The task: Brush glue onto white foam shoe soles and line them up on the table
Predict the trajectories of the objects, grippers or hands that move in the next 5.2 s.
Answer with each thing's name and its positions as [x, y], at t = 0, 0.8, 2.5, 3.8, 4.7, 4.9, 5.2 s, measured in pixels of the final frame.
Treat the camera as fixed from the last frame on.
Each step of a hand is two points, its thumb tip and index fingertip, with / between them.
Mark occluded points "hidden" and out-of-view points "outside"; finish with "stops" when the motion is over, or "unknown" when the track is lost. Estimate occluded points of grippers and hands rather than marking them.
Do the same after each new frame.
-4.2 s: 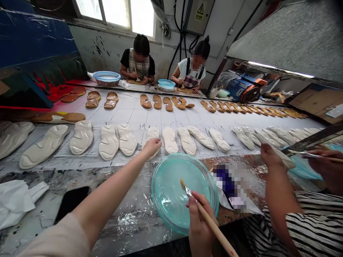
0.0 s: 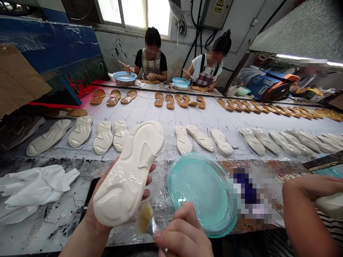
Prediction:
white foam shoe sole: [130, 173] [136, 190] hidden [133, 174] [150, 177] [139, 179] [135, 185]
left hand: [124, 160]/[147, 159] [139, 178]/[140, 192] unknown
right hand: [170, 240]/[162, 244] [194, 193]/[194, 208] unknown

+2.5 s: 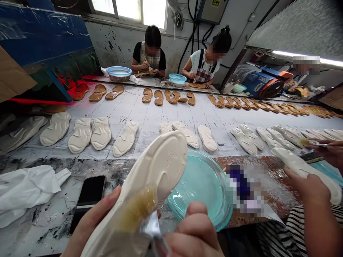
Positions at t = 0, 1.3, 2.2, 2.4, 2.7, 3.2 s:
white foam shoe sole: hidden [128, 173] [147, 176] [134, 179] [131, 185] [143, 197]

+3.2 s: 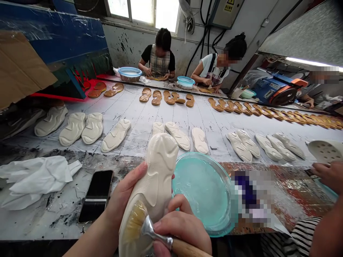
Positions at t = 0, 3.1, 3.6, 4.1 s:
white foam shoe sole: [152, 191] hidden hidden [113, 131]
left hand: [148, 164]/[172, 177] [113, 146]/[141, 141] [118, 156]/[146, 150] [103, 130]/[116, 130]

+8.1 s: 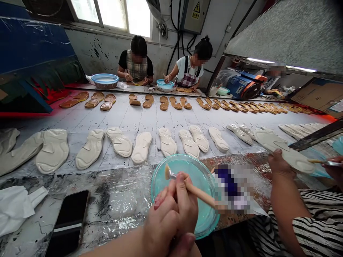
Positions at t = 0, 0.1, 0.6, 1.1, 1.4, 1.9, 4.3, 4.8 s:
white foam shoe sole: [141, 147] [141, 147] [139, 147] [133, 149] [122, 170] [124, 180] [112, 190] [113, 191]
right hand: [181, 176]/[173, 184] [183, 174]/[172, 186] [206, 187]/[199, 184] [191, 192]/[187, 191] [174, 193]/[176, 203] [171, 195]/[177, 203] [119, 252]/[122, 253] unknown

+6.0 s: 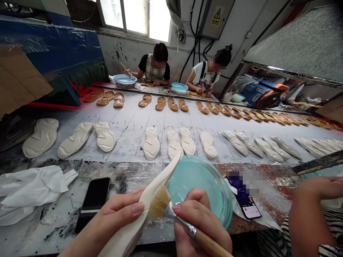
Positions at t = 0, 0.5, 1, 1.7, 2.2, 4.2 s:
white foam shoe sole: [145, 207] [139, 209] [139, 197] [138, 184] [135, 193] [126, 161]
left hand: [141, 204]/[143, 181] [133, 204]/[137, 192] unknown
right hand: [182, 218]/[176, 212] [191, 185]/[194, 179] [183, 191]/[185, 200] [146, 222]/[141, 219] [161, 207]/[154, 205] [161, 207]/[154, 205]

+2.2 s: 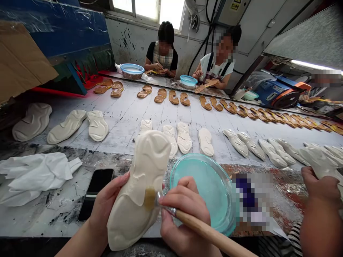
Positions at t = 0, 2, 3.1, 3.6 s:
white foam shoe sole: [139, 189] [131, 157] hidden [124, 156]
left hand: [130, 175]/[140, 174] [129, 160]/[135, 155] unknown

